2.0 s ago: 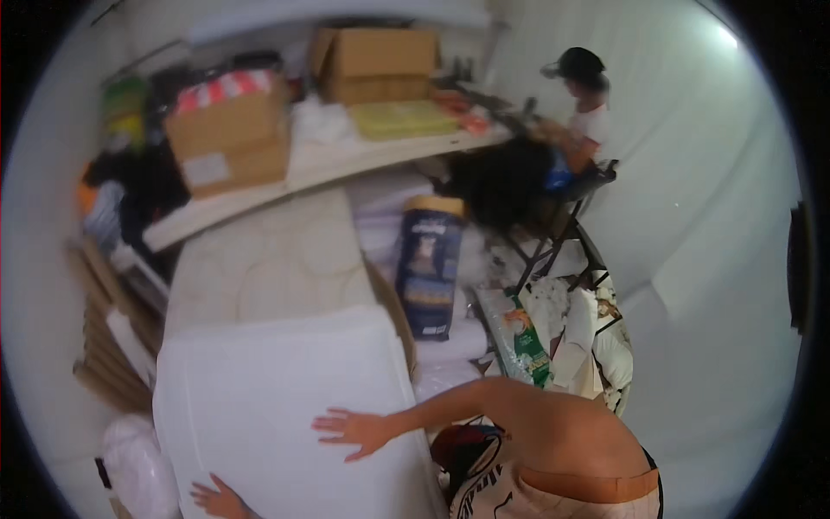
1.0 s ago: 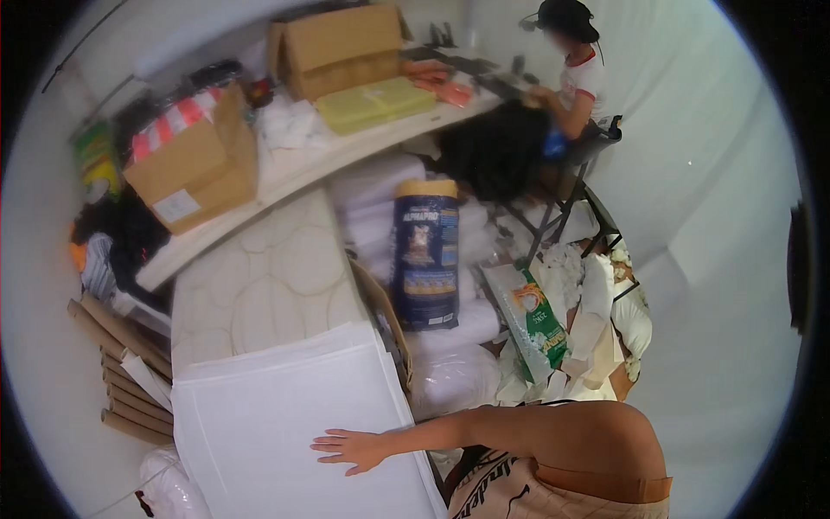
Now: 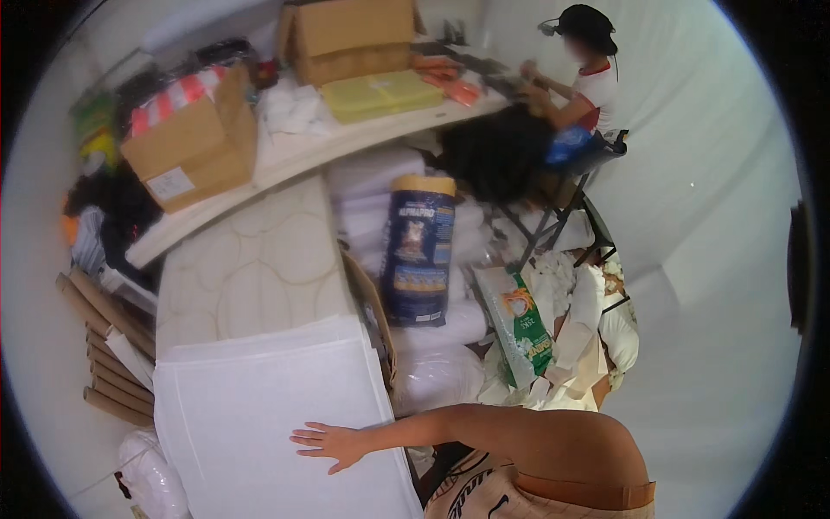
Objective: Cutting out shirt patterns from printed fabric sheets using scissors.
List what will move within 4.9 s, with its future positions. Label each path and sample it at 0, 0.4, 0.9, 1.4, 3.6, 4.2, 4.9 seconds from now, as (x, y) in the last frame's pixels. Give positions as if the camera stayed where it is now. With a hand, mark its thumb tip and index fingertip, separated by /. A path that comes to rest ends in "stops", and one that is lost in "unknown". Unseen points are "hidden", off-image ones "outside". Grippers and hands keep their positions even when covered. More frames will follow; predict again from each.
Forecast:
left hand: outside outside (380, 503)/(349, 509) outside unknown

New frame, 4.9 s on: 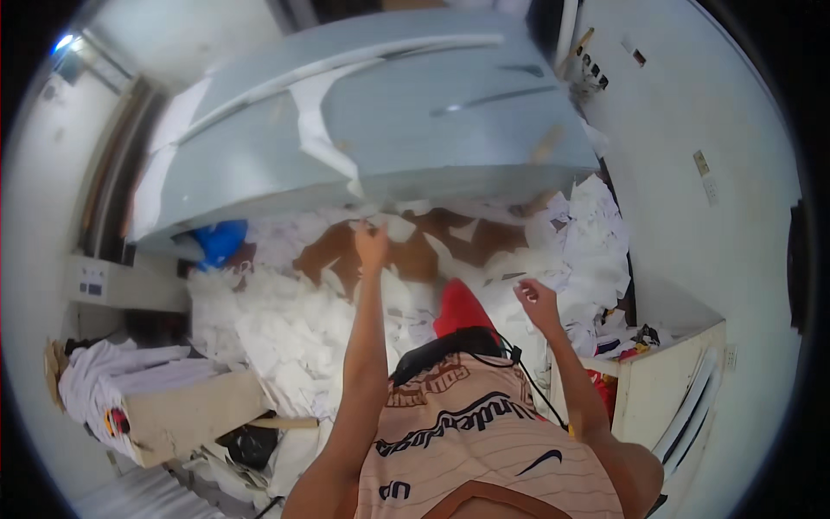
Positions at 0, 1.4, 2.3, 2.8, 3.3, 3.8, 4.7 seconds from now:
printed sheet with brown shirt patterns: (311, 91) (304, 60) (307, 83) (319, 78) (302, 87) (282, 109) (336, 54)
left hand: (386, 218)/(366, 217) (284, 187)/(278, 197) (273, 232)/(269, 240) (273, 236)/(267, 244) (269, 256)/(261, 263) (289, 278)/(280, 290) (403, 111)/(396, 105)
right hand: (518, 288)/(523, 281) (420, 69)/(422, 73) (438, 84)/(437, 86) (446, 88)/(441, 85) (437, 96)/(435, 94) (452, 119)/(449, 114) (470, 95)/(477, 93)

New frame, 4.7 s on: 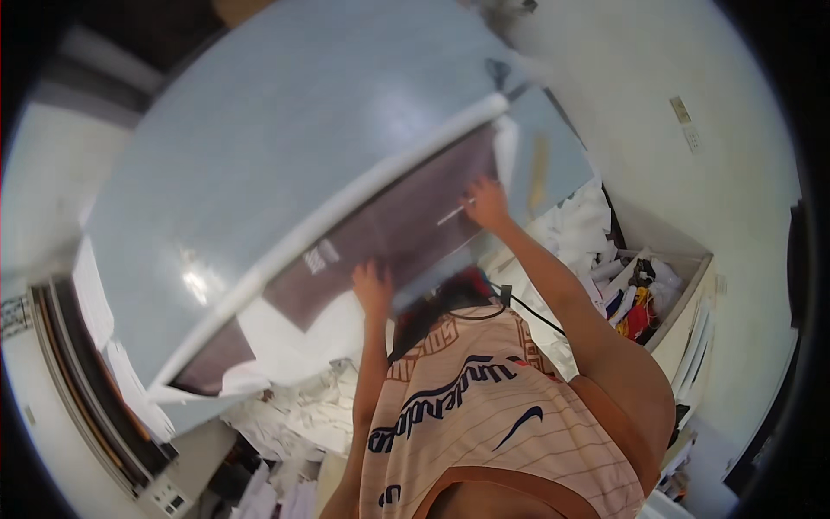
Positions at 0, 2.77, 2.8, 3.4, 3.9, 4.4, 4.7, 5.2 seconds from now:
printed sheet with brown shirt patterns: (288, 327) (315, 312) (320, 302) (331, 304) (344, 301) (351, 282) (350, 277) (319, 324)
large black scissors: (498, 75) (498, 75) (498, 75) (498, 75) (498, 75) (506, 99) (524, 105) (561, 127)
long metal ruler: hidden (441, 203) (437, 201) (434, 231) (435, 216) stops
left hand: (386, 267)/(371, 259) (539, 209)/(523, 186) (541, 208)/(524, 185) (531, 203)/(513, 189) (519, 203)/(505, 201) (522, 192)/(525, 205) (523, 192)/(527, 198) (499, 208)/(497, 218)
right hand: (462, 201)/(469, 190) (538, 129)/(533, 129) (527, 132)/(522, 131) (489, 160)/(485, 160) (508, 136)/(506, 133) (514, 88)/(501, 81) (545, 106)/(531, 97) (563, 137)/(566, 134)

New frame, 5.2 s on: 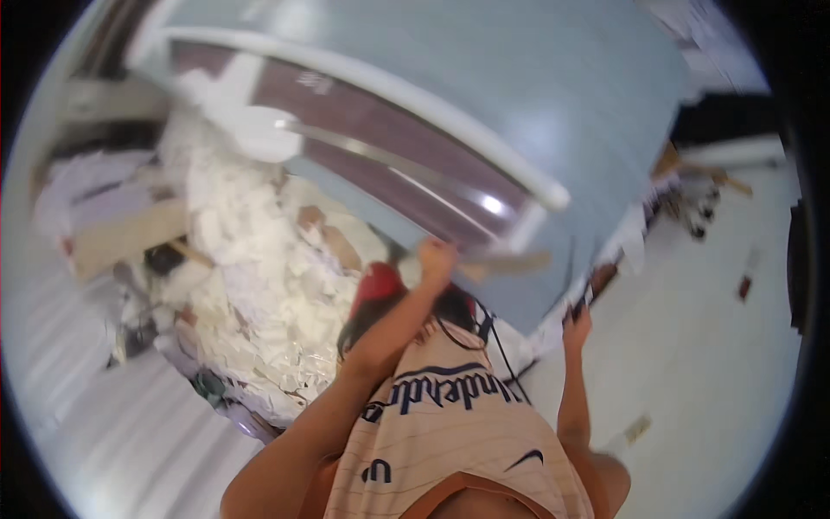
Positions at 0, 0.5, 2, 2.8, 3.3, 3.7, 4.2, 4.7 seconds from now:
printed sheet with brown shirt patterns: (240, 93) (236, 86) (227, 63) (237, 34) (252, 60) (253, 73) (254, 70) (261, 66)
large black scissors: (578, 296) (451, 127) (222, 5) (169, 102) (188, 130) (199, 120) (207, 111) (212, 84)
left hand: (457, 244)/(446, 246) (360, 183)/(330, 166) (183, 68)/(173, 67) (170, 59)/(164, 51) (216, 118)/(224, 105) (220, 111)/(222, 110) stops
right hand: (569, 305)/(575, 308) (450, 156)/(462, 156) (253, 22)/(263, 21) (188, 130)/(185, 142) (192, 151)/(189, 158) (200, 137)/(197, 147) (213, 128)/(210, 133) (222, 101)/(220, 115)

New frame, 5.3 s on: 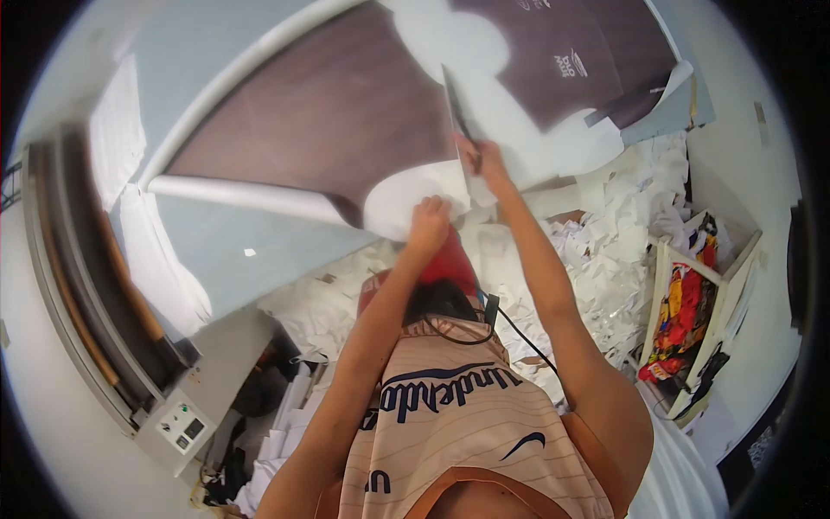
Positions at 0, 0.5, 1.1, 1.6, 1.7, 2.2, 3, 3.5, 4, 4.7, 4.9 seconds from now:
printed sheet with brown shirt patterns: (473, 91) (437, 132) (384, 185) (392, 150) (392, 146) (376, 171) (390, 147) (402, 118) (394, 95) (424, 94) (432, 87)
large black scissors: (459, 119) (482, 196) (417, 221) (389, 203) (382, 206) (336, 213) (332, 119) (341, 18) (442, 104) (434, 155) (431, 135)
left hand: (447, 216)/(447, 211) (412, 214)/(385, 218) (372, 246)/(331, 262) (389, 228)/(343, 245) (392, 231)/(346, 248) (392, 240)/(341, 256) (372, 245)/(352, 259) (358, 216)/(352, 237) (371, 201)/(374, 202) (420, 193)/(419, 189) (428, 193)/(427, 186)
right hand: (453, 137)/(470, 156) (499, 209)/(513, 209) (438, 236)/(454, 224) (409, 211)/(424, 196) (403, 211)/(418, 196) (351, 210)/(354, 187) (350, 145)/(363, 127) (353, 41)/(368, 29) (448, 133)/(457, 133) (435, 176)/(453, 188) (432, 155)/(447, 169)

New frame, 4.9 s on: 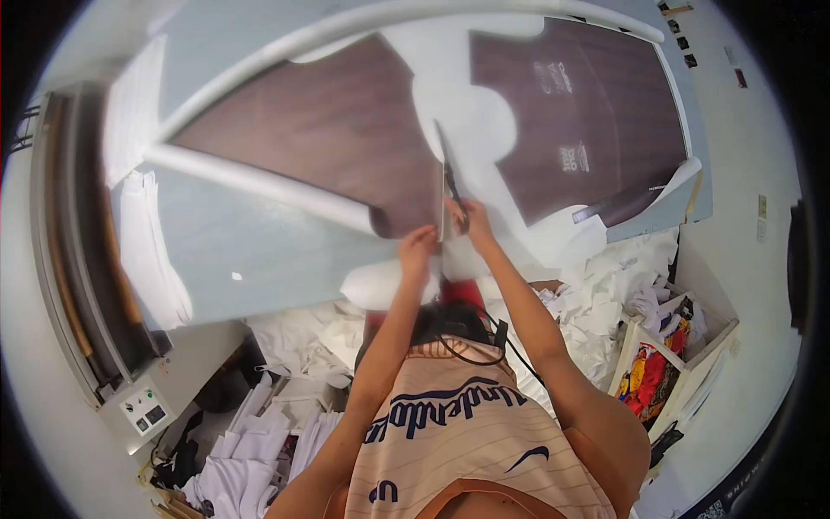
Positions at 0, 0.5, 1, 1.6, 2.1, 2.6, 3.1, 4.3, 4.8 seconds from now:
printed sheet with brown shirt patterns: (460, 123) (453, 114) (447, 107) (439, 125) (437, 127) (438, 113) (420, 63) (419, 49) (423, 50)
large black scissors: (449, 175) (430, 124) (417, 95) (399, 64) (390, 51) (400, 35) (409, 4) outside outside
left hand: (431, 232)/(432, 225) (420, 238)/(420, 232) (415, 241)/(416, 235) (416, 239)/(413, 229) (416, 239)/(414, 230) (413, 236)/(402, 237) (384, 37)/(371, 39) (384, 48)/(382, 47) (389, 49)/(385, 47)
right hand: (446, 197)/(457, 214) (427, 145)/(439, 159) (416, 114)/(435, 131) (397, 78)/(418, 92) (386, 63)/(410, 72) (404, 41)/(425, 51) (421, 8)/(444, 3) outside (420, 0)/outside

